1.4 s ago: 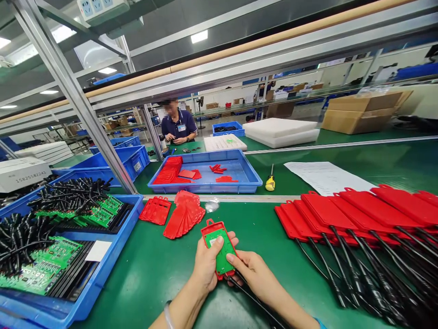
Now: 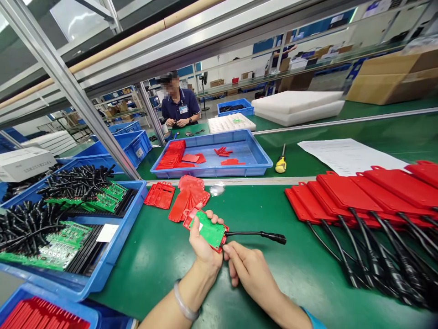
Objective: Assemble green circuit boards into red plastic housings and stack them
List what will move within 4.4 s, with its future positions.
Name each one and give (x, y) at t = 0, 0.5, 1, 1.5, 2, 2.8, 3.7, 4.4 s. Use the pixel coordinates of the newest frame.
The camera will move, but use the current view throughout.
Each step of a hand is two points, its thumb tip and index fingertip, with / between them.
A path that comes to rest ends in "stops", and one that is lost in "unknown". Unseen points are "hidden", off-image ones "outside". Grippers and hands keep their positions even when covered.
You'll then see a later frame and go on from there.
red plastic housing: (207, 230) (211, 231) (208, 229) (209, 230) (210, 230) (213, 231) (223, 248) (217, 232)
green circuit board with cables: (209, 230) (213, 232) (208, 228) (211, 230) (211, 231) (215, 232) (224, 253) (218, 234)
flat red plastic cover: hidden hidden hidden hidden hidden hidden (180, 205) (242, 211)
left hand: (198, 214)/(202, 207) (207, 218)/(208, 205) (204, 216)/(203, 204) (209, 219)/(206, 207) (207, 221)/(206, 206) (214, 223)/(216, 205) (222, 247)/(250, 232) (216, 227)/(227, 209)
right hand: (224, 244)/(225, 262) (219, 246)/(219, 266) (233, 239)/(231, 241) (234, 239)/(234, 246) (227, 244)/(232, 259) (228, 243)/(232, 248) (175, 222)/(172, 221) (248, 218)/(246, 206)

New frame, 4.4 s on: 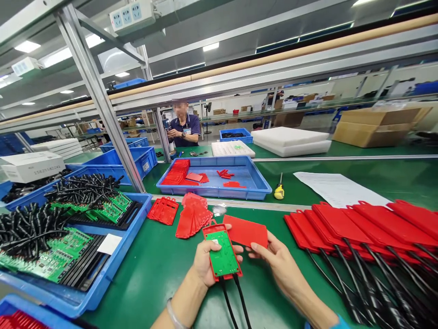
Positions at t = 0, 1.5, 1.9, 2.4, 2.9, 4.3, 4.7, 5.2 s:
red plastic housing: (221, 251) (237, 254) (237, 256) (239, 258) (239, 256) (247, 264) (245, 261) (241, 262)
flat red plastic cover: (246, 232) (241, 256) (241, 257) (240, 258) (240, 257) (248, 261) (246, 258) (241, 260)
left hand: (220, 246)/(230, 228) (229, 237)/(233, 229) (226, 235)/(231, 228) (228, 236)/(233, 230) (233, 240)/(236, 231) (254, 269)/(250, 268) (248, 263)/(246, 264) (237, 255)/(238, 256)
right hand: (251, 238)/(249, 228) (247, 251)/(244, 238) (245, 252)/(242, 234) (245, 253)/(243, 236) (246, 251)/(241, 242) (255, 263)/(248, 257) (251, 260)/(249, 252) (247, 265)/(248, 262)

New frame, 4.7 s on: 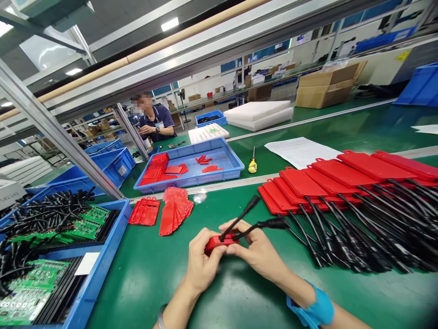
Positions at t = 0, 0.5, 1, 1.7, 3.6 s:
red plastic housing: (220, 244) (216, 247) (221, 245) (337, 175) hidden
flat red plastic cover: (220, 241) (216, 244) (221, 243) (338, 172) hidden
stack of red housings with black cables: (346, 194) (346, 194) (346, 194) (346, 194) (389, 187)
left hand: (224, 244)/(223, 246) (211, 241)/(214, 241) (221, 252)/(224, 244) (218, 244)/(230, 232) (288, 181)/(282, 201)
right hand: (223, 243)/(222, 234) (220, 248)/(223, 245) (224, 247)/(221, 244) (330, 182)/(315, 179) outside

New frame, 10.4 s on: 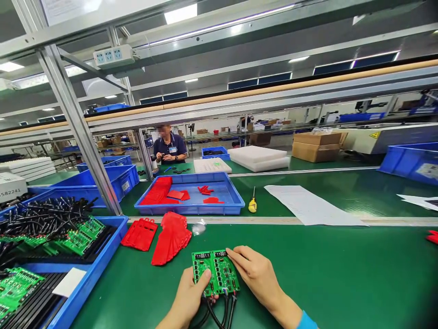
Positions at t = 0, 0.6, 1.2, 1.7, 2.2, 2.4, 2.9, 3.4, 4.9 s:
green circuit board with cables: (224, 271) (226, 273) (230, 279) (231, 281) (230, 281) (231, 283) (225, 271) (216, 264) (228, 243)
green circuit board with cables: (203, 272) (207, 276) (215, 280) (215, 282) (215, 282) (216, 284) (203, 273) (195, 268) (125, 276)
small clear protective film: hidden hidden hidden hidden hidden hidden (208, 238) (202, 223) hidden
left hand: (211, 268)/(215, 274) (215, 273)/(218, 282) (221, 278)/(222, 289) (222, 280)/(224, 290) (222, 280)/(223, 291) (223, 282)/(224, 293) (211, 266)/(215, 274) (204, 258)/(208, 264) (142, 241)/(138, 234)
right hand: (234, 255)/(225, 252) (232, 251)/(230, 258) (227, 260)/(225, 267) (226, 264)/(220, 263) (225, 262)/(223, 267) (226, 260)/(225, 266) (216, 237)/(215, 240) (202, 225)/(207, 225) (236, 254)/(233, 258)

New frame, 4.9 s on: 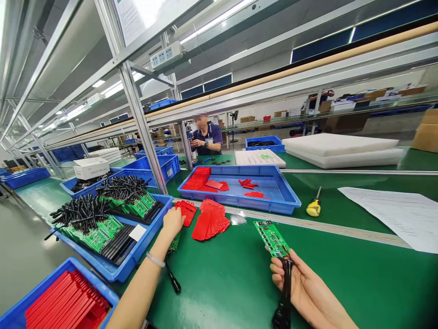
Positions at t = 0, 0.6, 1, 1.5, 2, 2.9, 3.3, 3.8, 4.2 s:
green circuit board with cables: (272, 239) (281, 233) (259, 244) (251, 254) (248, 257) (234, 253) stops
red plastic housing: (187, 213) (208, 212) (244, 248) (245, 253) (244, 253) (233, 252) stops
left hand: (184, 218)/(180, 212) (214, 209)/(212, 206) (244, 253)/(247, 233) (251, 247)/(238, 225) (248, 243)/(240, 225) (232, 236)/(234, 225) (232, 240)/(230, 226) (229, 237)/(230, 227) (229, 241)/(230, 228)
right hand: (282, 253)/(278, 255) (307, 242)/(280, 248) (273, 266)/(265, 240) (262, 277)/(254, 253) (265, 269)/(258, 261) (256, 281)/(259, 281) (252, 279)/(256, 295) (250, 278)/(251, 293) (247, 273)/(254, 296)

